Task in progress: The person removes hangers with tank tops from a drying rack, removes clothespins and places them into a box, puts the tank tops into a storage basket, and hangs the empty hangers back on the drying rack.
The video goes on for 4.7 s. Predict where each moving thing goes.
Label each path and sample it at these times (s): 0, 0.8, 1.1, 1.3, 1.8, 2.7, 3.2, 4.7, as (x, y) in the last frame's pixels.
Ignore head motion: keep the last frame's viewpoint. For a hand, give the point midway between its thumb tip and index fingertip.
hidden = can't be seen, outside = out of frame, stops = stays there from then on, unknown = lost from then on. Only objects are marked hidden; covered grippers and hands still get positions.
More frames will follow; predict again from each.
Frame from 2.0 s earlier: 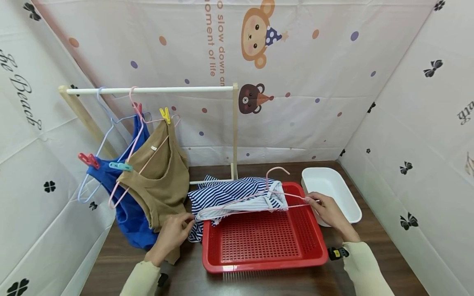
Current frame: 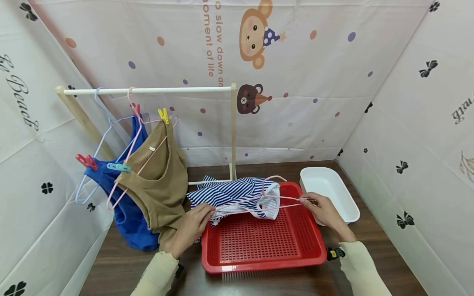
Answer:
pink hanger: (260, 199) (259, 198) (258, 198) (254, 193) (244, 183) (216, 173) (199, 175) (175, 161)
left hand: (215, 214) (214, 213) (213, 213) (210, 212) (198, 208) (172, 206) (156, 213) (143, 210)

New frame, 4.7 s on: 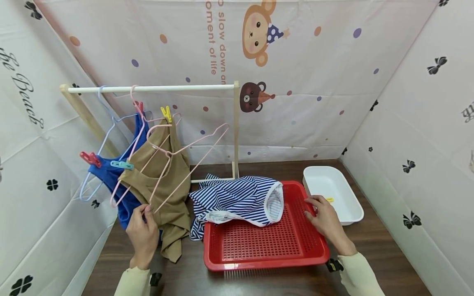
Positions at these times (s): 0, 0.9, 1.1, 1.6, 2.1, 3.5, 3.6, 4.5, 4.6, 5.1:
pink hanger: (178, 160) (205, 126) (209, 122) (217, 123) (220, 126) stops
left hand: (146, 208) (168, 171) (172, 165) (181, 160) (184, 157) (202, 200) (203, 201) (205, 192) (208, 189) (227, 189)

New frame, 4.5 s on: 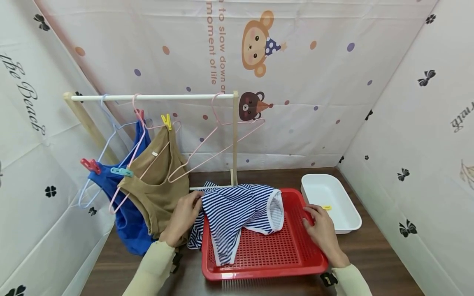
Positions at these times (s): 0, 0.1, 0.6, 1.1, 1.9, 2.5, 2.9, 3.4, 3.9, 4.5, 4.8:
left hand: (203, 199) (206, 196) (225, 196) (231, 215) (206, 204) (203, 198) (213, 192) (228, 199) (234, 207) (209, 200) (206, 200)

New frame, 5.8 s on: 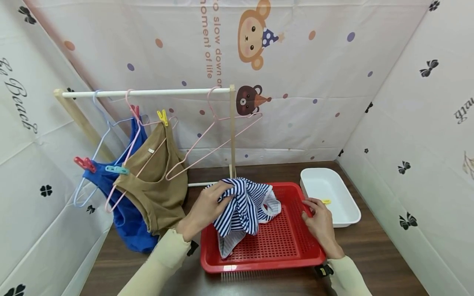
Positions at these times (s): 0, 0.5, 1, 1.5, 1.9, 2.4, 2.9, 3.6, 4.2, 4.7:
blue and white striped tank top: (242, 210) (246, 229) stops
pink hanger: (139, 142) (139, 142) (139, 142) (139, 142) (139, 142) (139, 142) (140, 142) (142, 140) (143, 138) (145, 134)
yellow clothespin: (162, 118) (162, 118) (162, 118) (162, 118) (162, 118) (162, 118) (162, 118) (163, 117) (166, 115) (168, 106)
left hand: (234, 194) (243, 207) (228, 197) (194, 185) (156, 173) (105, 168) (121, 174) (130, 175) (129, 174) (130, 178)

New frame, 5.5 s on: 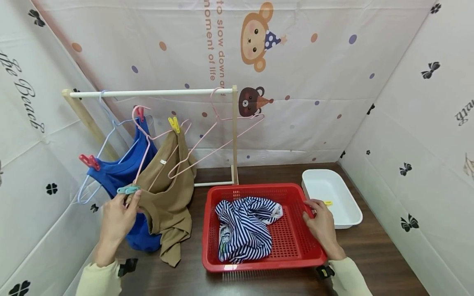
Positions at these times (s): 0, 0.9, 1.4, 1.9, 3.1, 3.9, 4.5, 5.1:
pink hanger: (153, 150) (165, 166) (171, 176) (176, 183) (202, 192) (220, 190) (227, 181) (237, 162)
khaki tank top: (169, 196) (174, 200) (176, 204) (178, 206) (194, 212) (206, 209) (211, 207) (218, 197)
yellow clothespin: (175, 124) (191, 146) (200, 157) (207, 165) (234, 178) (254, 182) (262, 173) (275, 150)
light blue clothespin: (128, 190) (135, 202) (138, 206) (141, 211) (162, 209) (181, 201) (188, 195) (196, 182)
left hand: (136, 192) (147, 205) (149, 212) (151, 220) (169, 224) (185, 215) (193, 210) (205, 195)

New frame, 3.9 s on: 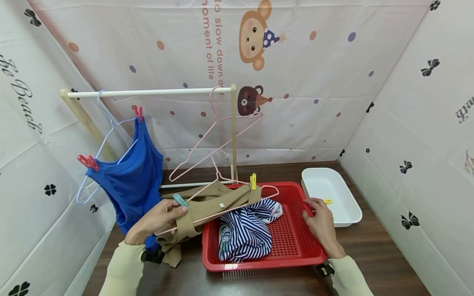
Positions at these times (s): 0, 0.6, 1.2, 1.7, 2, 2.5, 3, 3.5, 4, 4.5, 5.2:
pink hanger: (220, 189) (226, 181) (237, 162) (249, 151) (265, 178) (262, 189) (264, 199) stops
khaki tank top: (205, 209) (210, 206) (217, 197) (228, 190) (239, 202) (236, 205) stops
yellow clothespin: (253, 181) (262, 172) (274, 149) (294, 135) (303, 168) (295, 181) (296, 191) stops
light blue clothespin: (181, 201) (187, 195) (196, 182) (206, 176) (220, 192) (218, 204) (220, 212) stops
left hand: (185, 215) (193, 210) (204, 194) (216, 188) (227, 203) (223, 216) (227, 222) (227, 223) (226, 225) stops

